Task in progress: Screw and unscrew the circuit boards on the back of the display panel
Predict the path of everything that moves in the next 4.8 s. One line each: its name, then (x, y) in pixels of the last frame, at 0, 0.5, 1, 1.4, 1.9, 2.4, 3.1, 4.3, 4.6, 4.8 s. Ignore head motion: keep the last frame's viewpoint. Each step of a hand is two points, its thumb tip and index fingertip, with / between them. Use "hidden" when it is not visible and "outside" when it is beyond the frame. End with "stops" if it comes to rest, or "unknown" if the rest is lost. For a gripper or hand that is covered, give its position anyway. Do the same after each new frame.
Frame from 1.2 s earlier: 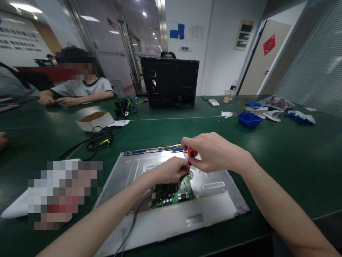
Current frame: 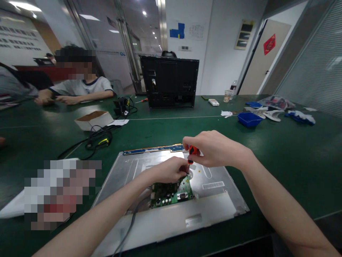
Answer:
right hand: (190, 157)/(187, 152) (187, 159)/(183, 150) (191, 158)/(187, 152) (185, 154)/(186, 150) (188, 154)/(185, 150) (186, 156)/(186, 152) (185, 159)/(187, 154) (184, 158)/(189, 152) (187, 157)/(185, 151) (182, 154)/(189, 150)

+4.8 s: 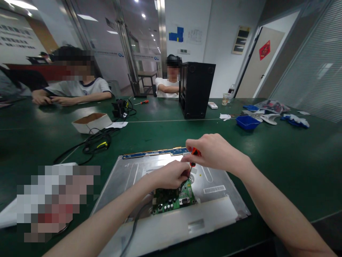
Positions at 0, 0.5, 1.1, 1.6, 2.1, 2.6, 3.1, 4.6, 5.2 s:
right hand: (184, 159)/(192, 154) (186, 159)/(190, 155) (189, 158)/(190, 156) (190, 157)/(190, 154) (192, 161)/(190, 157) (189, 163)/(188, 156) (189, 160)/(191, 154) (189, 163)/(191, 156) (192, 159)/(189, 153)

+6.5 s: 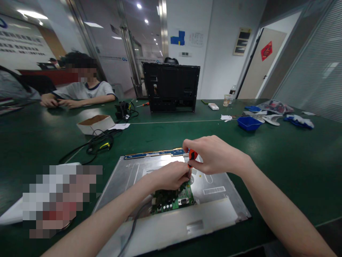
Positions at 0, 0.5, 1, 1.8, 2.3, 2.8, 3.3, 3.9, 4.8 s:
orange and black screwdriver: (192, 158) (194, 157) (194, 157) (193, 157) (195, 154) (196, 154) (196, 154) (198, 152) (163, 175)
left hand: (184, 180)/(187, 183) (184, 179)/(187, 183) (184, 179)/(187, 182) (184, 179)/(187, 183) (184, 181)/(186, 181) (176, 167)/(179, 168) (156, 174)/(157, 174) (159, 164)/(162, 169) (151, 213)/(157, 213)
right hand: (193, 161)/(188, 156) (194, 160)/(189, 155) (192, 160)/(190, 154) (191, 159)/(188, 153) (193, 156)/(191, 149) (193, 155)/(192, 149) (193, 156)/(193, 150) (194, 155)/(194, 149) (161, 182)/(157, 173)

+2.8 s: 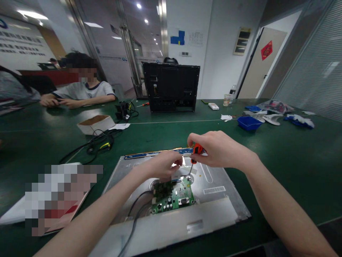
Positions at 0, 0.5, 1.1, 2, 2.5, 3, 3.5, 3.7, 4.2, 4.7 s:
orange and black screwdriver: (196, 154) (196, 154) (198, 152) (163, 174) (169, 179) (166, 184) stops
left hand: (176, 167)/(180, 168) (156, 174)/(157, 174) (160, 164)/(162, 169) (151, 213)/(157, 213) (152, 212)/(156, 215) (152, 214)/(155, 216) (152, 213)/(156, 215) (150, 215)/(156, 215) (151, 210)/(156, 213) (151, 212)/(156, 218)
right hand: (194, 155)/(192, 149) (194, 156)/(193, 150) (195, 155)/(194, 148) (161, 181)/(157, 172) (165, 187)/(162, 180) (163, 191)/(161, 184) (162, 192)/(162, 186) (164, 192)/(163, 187) (162, 190)/(163, 185) (162, 189)/(162, 184)

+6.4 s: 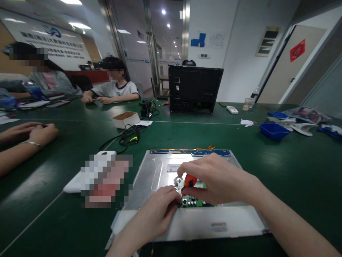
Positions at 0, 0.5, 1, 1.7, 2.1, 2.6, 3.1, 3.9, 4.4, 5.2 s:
right hand: (187, 191)/(180, 181) (181, 199)/(179, 182) (186, 194)/(182, 184) (181, 195)/(179, 185) (187, 195)/(179, 187) (185, 194)/(182, 189) (187, 198)/(184, 191) (183, 194)/(184, 190) (182, 192)/(183, 188) (183, 195)/(184, 187)

